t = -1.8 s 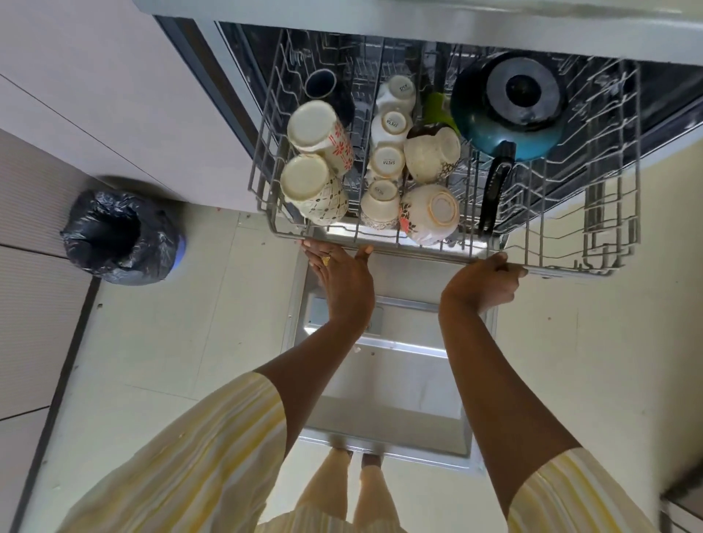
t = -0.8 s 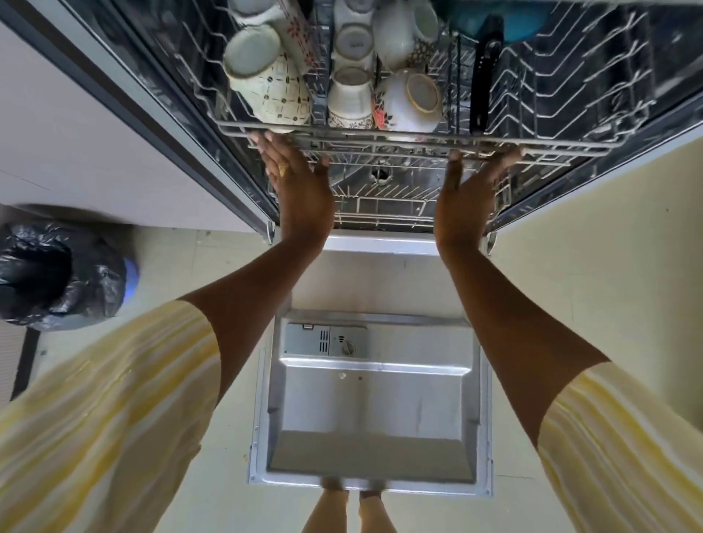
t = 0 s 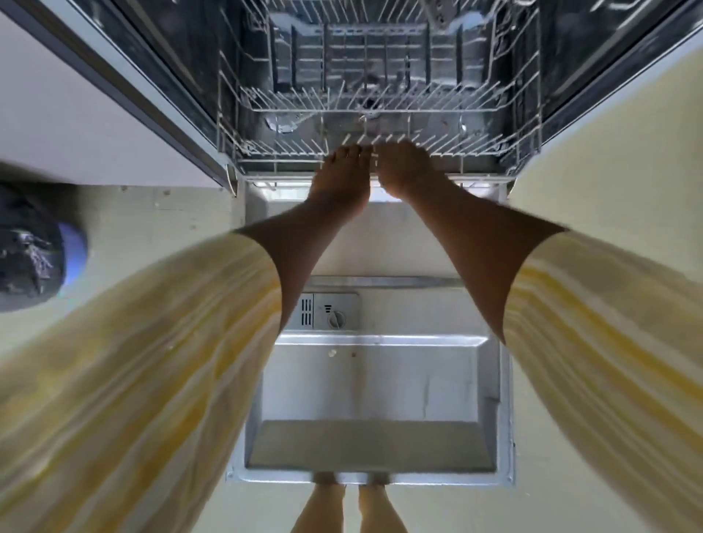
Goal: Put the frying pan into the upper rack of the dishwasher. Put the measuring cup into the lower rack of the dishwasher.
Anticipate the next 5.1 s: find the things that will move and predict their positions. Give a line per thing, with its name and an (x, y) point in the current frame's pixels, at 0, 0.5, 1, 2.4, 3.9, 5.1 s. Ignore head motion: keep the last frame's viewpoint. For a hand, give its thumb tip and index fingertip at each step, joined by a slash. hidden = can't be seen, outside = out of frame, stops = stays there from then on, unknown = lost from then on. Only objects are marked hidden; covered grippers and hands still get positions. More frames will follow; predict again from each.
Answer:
lower dishwasher rack: (376, 71) (374, 166) (370, 242) (369, 222) stops
left hand: (352, 168)/(362, 134) (357, 281)/(352, 262) (347, 387)/(352, 345) unknown
right hand: (388, 149)/(382, 140) (388, 266)/(381, 257) (382, 378)/(376, 343) unknown

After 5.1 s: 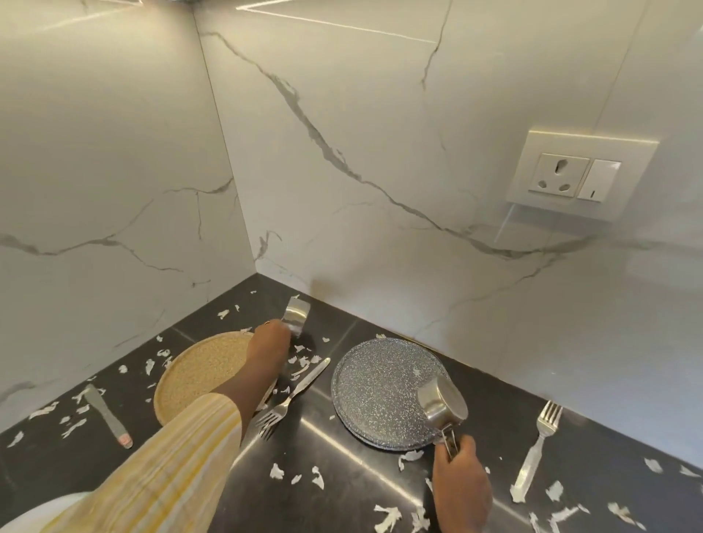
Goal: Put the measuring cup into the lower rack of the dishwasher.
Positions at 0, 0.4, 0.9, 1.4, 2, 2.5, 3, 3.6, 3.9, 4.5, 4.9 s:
larger steel measuring cup: (295, 314) (319, 334) (399, 479) outside hidden hidden outside outside outside outside outside
smaller steel measuring cup: (442, 401) (429, 438) outside hidden hidden hidden hidden hidden hidden hidden hidden
left hand: (275, 337)/(280, 333) (293, 373)/(306, 376) outside outside unknown
right hand: (443, 440)/(451, 452) (421, 468)/(438, 480) outside unknown

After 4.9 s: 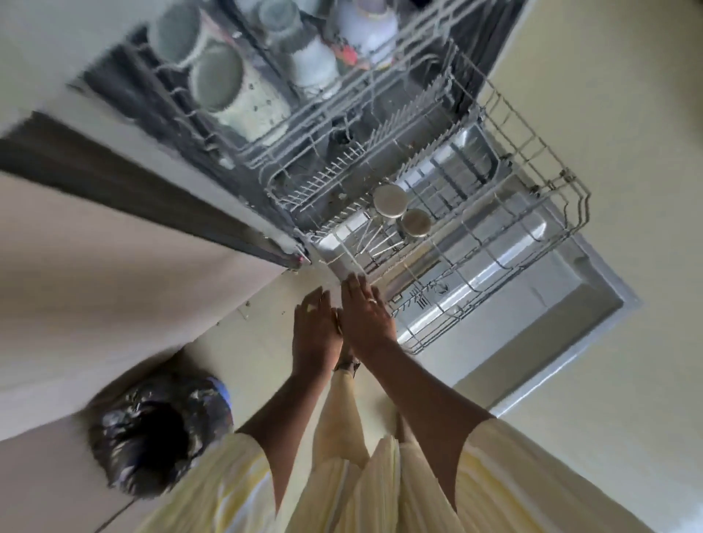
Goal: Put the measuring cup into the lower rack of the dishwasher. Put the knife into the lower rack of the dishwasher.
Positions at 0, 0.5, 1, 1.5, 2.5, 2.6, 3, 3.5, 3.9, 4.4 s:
left hand: (333, 313)/(327, 303) (203, 475)/(194, 444) outside outside outside outside outside outside outside outside
right hand: (343, 305)/(349, 273) (215, 468)/(202, 425) outside unknown

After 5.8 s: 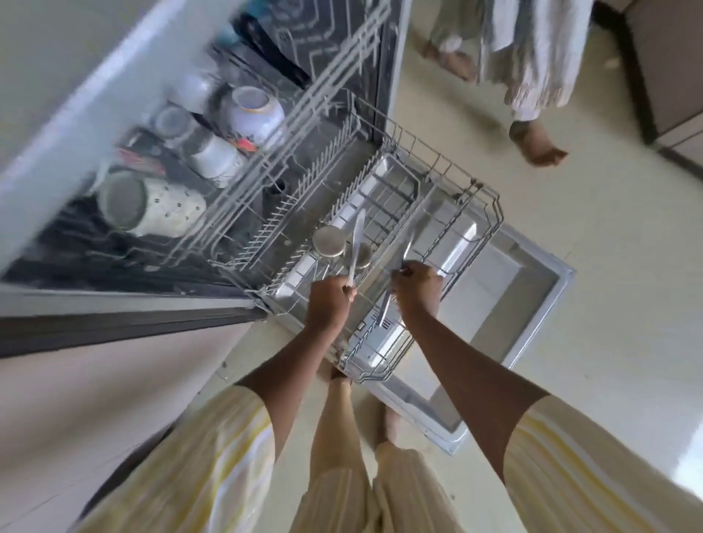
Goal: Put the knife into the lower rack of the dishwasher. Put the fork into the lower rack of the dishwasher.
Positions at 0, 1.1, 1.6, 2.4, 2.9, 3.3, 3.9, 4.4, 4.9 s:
steel table knife: (355, 251) hidden hidden (395, 189) (389, 209) (389, 209) hidden hidden hidden
steel table knife: (398, 277) hidden hidden (405, 194) (398, 214) (398, 214) hidden hidden hidden
left hand: (351, 286)/(348, 281) (372, 214)/(370, 223) (373, 214)/(373, 219) (376, 217)/(371, 223) (367, 219)/(369, 223) (330, 301)/(329, 282) outside/(186, 522) outside unknown
right hand: (396, 272)/(392, 269) (400, 207)/(388, 209) (396, 211)/(388, 210) (397, 205)/(397, 200) (381, 225)/(381, 218) (366, 302)/(362, 300) (207, 530)/(216, 488) outside outside

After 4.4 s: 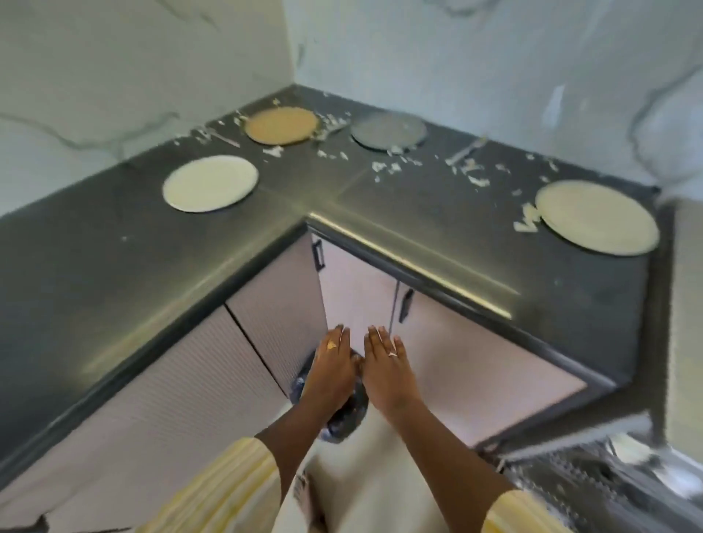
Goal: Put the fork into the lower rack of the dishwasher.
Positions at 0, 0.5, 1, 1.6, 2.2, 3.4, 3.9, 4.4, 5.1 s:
steel table knife: (223, 137) (223, 137) (223, 137) (220, 133) (222, 129) (341, 229) (485, 408) outside outside
left hand: (353, 350)/(345, 326) (251, 223)/(237, 205) (228, 180)/(205, 178) (228, 181)/(206, 174) (229, 182)/(205, 174) (323, 233)/(313, 212) (465, 405)/(460, 373) outside outside
right hand: (364, 364)/(370, 337) (299, 256)/(305, 241) (266, 158)/(264, 146) (231, 136)/(232, 137) (237, 135)/(236, 132) (366, 258)/(362, 261) (504, 472)/(496, 459) outside outside

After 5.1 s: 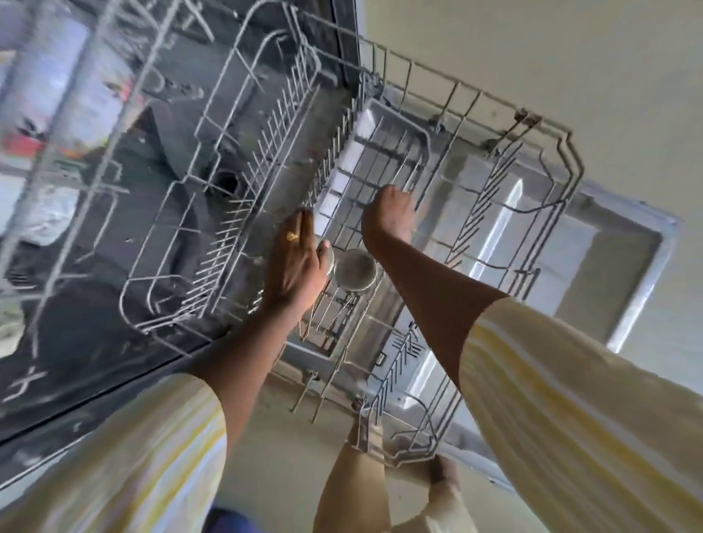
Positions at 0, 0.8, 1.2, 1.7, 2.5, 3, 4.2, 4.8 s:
steel table knife: (398, 178) (393, 174) (392, 178) (395, 204) hidden hidden hidden hidden
left hand: (324, 237)/(303, 204) (329, 232)/(309, 198) (326, 243)/(303, 211) (344, 306)/(314, 273) outside unknown
right hand: (388, 196)/(382, 200) (377, 190)/(358, 197) (381, 191)/(371, 202) (376, 290)/(373, 265) outside unknown

